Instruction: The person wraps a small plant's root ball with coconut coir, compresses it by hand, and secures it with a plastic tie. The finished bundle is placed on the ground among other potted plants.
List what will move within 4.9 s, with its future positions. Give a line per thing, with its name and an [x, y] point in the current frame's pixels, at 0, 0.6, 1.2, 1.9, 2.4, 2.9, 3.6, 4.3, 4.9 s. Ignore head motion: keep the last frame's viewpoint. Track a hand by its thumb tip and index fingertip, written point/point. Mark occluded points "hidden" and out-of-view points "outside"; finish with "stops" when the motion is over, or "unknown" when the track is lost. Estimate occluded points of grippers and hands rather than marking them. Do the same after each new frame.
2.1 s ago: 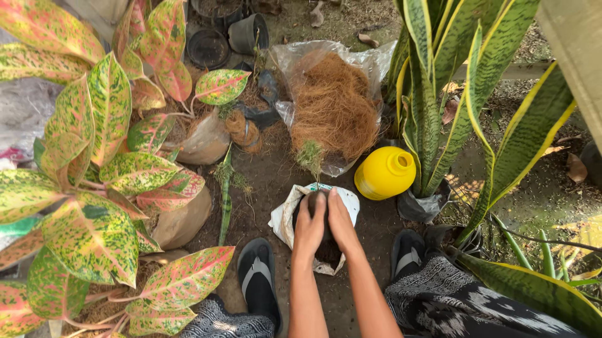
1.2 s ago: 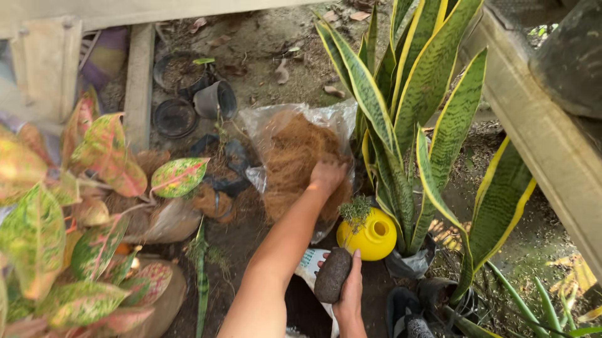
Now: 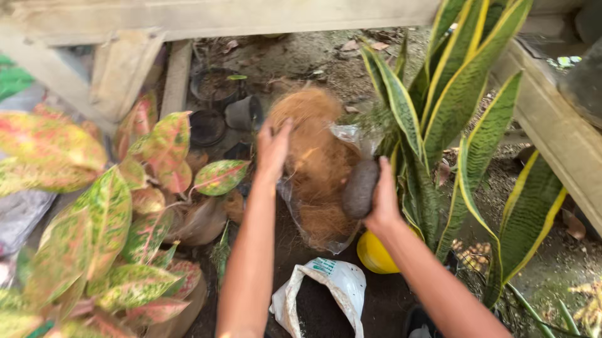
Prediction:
small plant with root ball: [362, 186] [345, 185] [342, 175] [337, 171] [326, 177] [325, 179] [332, 167] [328, 163] [335, 164]
large clump of coconut coir: [307, 127] [317, 177] [327, 193] [330, 197] [326, 197] [322, 200] [314, 181] [326, 166] hidden
left hand: [289, 119]/[269, 115] [304, 152]/[286, 141] [326, 169]/[318, 158] [348, 169]/[335, 155] [319, 164]/[320, 157] [320, 163]/[324, 160] [302, 191]/[305, 182] [318, 168]/[314, 149] [340, 160]/[320, 147]
right hand: [384, 157]/[356, 166] [335, 185]/[349, 166] [330, 186]/[357, 155] [333, 191]/[354, 150] [380, 153]/[375, 152] [330, 184]/[342, 170] [346, 164]/[336, 162] [333, 176]/[339, 154] [367, 168]/[348, 157]

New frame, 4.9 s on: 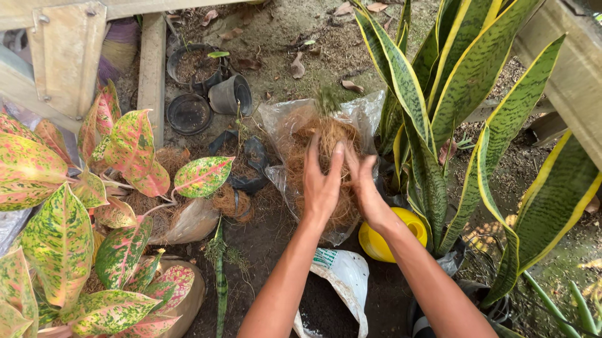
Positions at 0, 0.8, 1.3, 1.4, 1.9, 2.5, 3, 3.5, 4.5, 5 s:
small plant with root ball: [332, 155] [340, 167] [349, 155] [345, 155] [329, 155] [334, 167] [340, 169] [340, 163] [351, 169] [341, 180]
left hand: [338, 151]/[314, 134] [337, 157]/[314, 153] [355, 164]/[326, 142] [348, 157]/[323, 136] [334, 154]/[310, 141] [322, 143]/[302, 152] [332, 147]/[327, 143] [379, 185]/[371, 148] [293, 157]/[282, 143] [334, 151]/[329, 151]
right hand: [371, 160]/[347, 144] [354, 153]/[345, 153] [353, 150]/[347, 144] [370, 147]/[346, 139] [355, 156]/[338, 142] [363, 152]/[367, 140] [364, 151]/[335, 151] [369, 156]/[355, 139] [381, 150]/[347, 150] [366, 158]/[338, 161]

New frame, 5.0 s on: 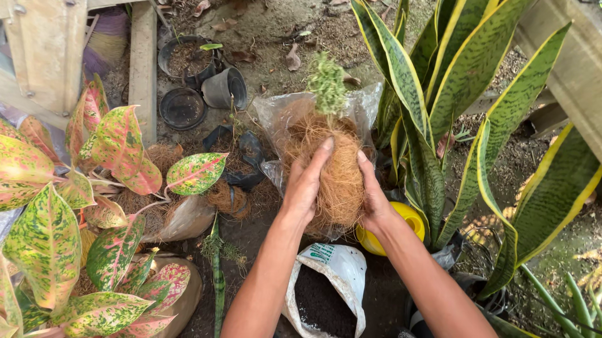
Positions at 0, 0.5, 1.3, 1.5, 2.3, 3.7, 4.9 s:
small plant with root ball: [337, 177] [341, 179] [344, 162] [345, 159] [345, 174] [322, 144] [369, 153]
left hand: [330, 147]/[324, 147] [329, 142]/[341, 140] [374, 176]/[340, 136] [351, 161]/[329, 136] [327, 145]/[330, 142] [331, 147]/[316, 136] [302, 169]/[284, 146]
right hand: [362, 154]/[334, 158] [367, 154]/[337, 157] [367, 154]/[348, 148] [366, 152]/[344, 153] [368, 151]/[343, 155] [352, 144]/[351, 133] [371, 136]/[369, 130]

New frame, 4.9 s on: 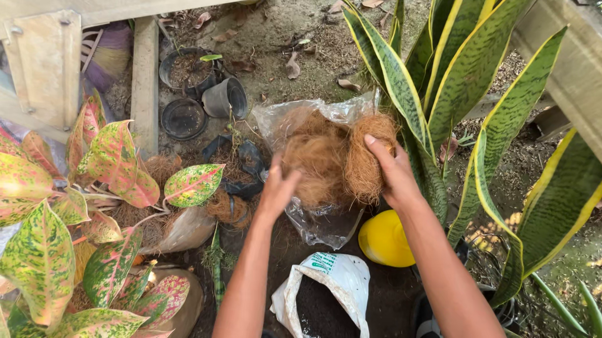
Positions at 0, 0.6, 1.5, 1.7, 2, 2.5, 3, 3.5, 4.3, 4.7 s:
small plant with root ball: [369, 158] [364, 164] [363, 180] [359, 181] [362, 190] [366, 191] [364, 192] [395, 188] [349, 165] [358, 160]
clump of coconut coir: [313, 171] [271, 145] [306, 156] [306, 158] [310, 180] [313, 178] [298, 160] [243, 132] [240, 127] [295, 152]
left hand: [301, 174]/[283, 151] [257, 156]/[268, 144] [290, 169]/[265, 137] [298, 176]/[276, 122] [292, 150]/[292, 136] [292, 157]/[298, 142] [254, 143]/[250, 126] [228, 141]/[222, 131] [215, 108]/[220, 98] [279, 133]/[286, 114]
right hand: [370, 141]/[369, 134] [382, 140]/[353, 141] [377, 164]/[350, 161] [370, 167]/[344, 167] [375, 180]/[348, 178] [381, 180]/[350, 176] [377, 185]/[346, 182] [415, 183]/[373, 165] [345, 154]/[350, 142] [378, 131]/[344, 128]

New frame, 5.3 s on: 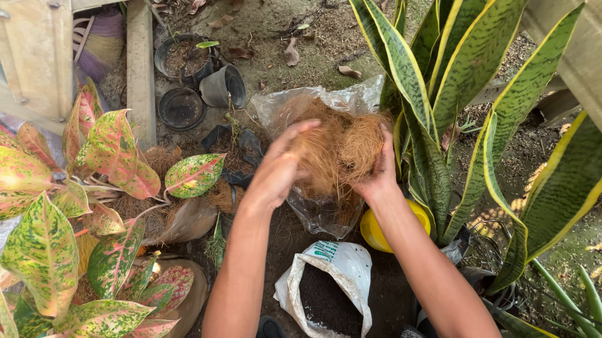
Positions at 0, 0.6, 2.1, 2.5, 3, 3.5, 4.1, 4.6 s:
small plant with root ball: [363, 146] [364, 150] [331, 139] [324, 144] [325, 149] [327, 149] [332, 144] [299, 142]
left hand: [309, 141]/[318, 124] [311, 154]/[306, 129] [309, 143]/[302, 131] [293, 155]/[314, 147] [294, 153]/[282, 142] [332, 184]/[313, 145] [344, 169]/[305, 141] [310, 153]/[304, 139]
right hand: [385, 127]/[358, 129] [388, 129]/[359, 126] [388, 145]/[357, 134] [348, 165]/[335, 145] [324, 152]/[328, 140] [332, 147]/[322, 143] [385, 140]/[351, 143] [378, 137]/[348, 134]

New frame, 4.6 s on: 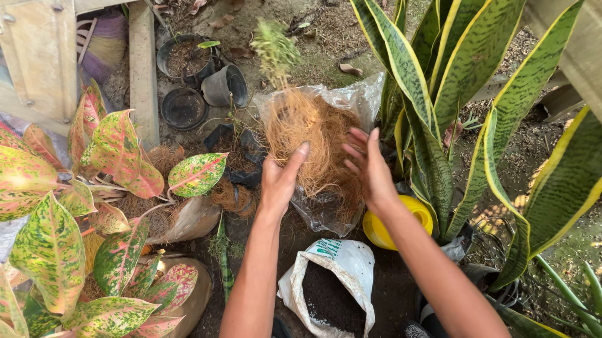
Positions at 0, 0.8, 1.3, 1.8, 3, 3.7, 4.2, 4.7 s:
small plant with root ball: [297, 139] [331, 152] [352, 132] [369, 129] [343, 160] [345, 164] [356, 164] [329, 174]
small tuft of coconut coir: hidden hidden hidden [327, 166] [299, 170] [294, 156] [304, 181] [273, 114]
left hand: [307, 150]/[302, 135] [350, 187]/[292, 145] [308, 148]/[292, 125] [330, 187]/[338, 164] [274, 156]/[289, 163] [302, 158]/[286, 147] [297, 166]/[292, 173] [252, 108]/[255, 107]
right hand: [376, 133]/[346, 131] [358, 139]/[338, 134] [359, 128]/[369, 113] [381, 128]/[377, 113] [363, 155]/[338, 156] [368, 164]/[343, 161] [381, 158]/[343, 152] [344, 169]/[325, 170]

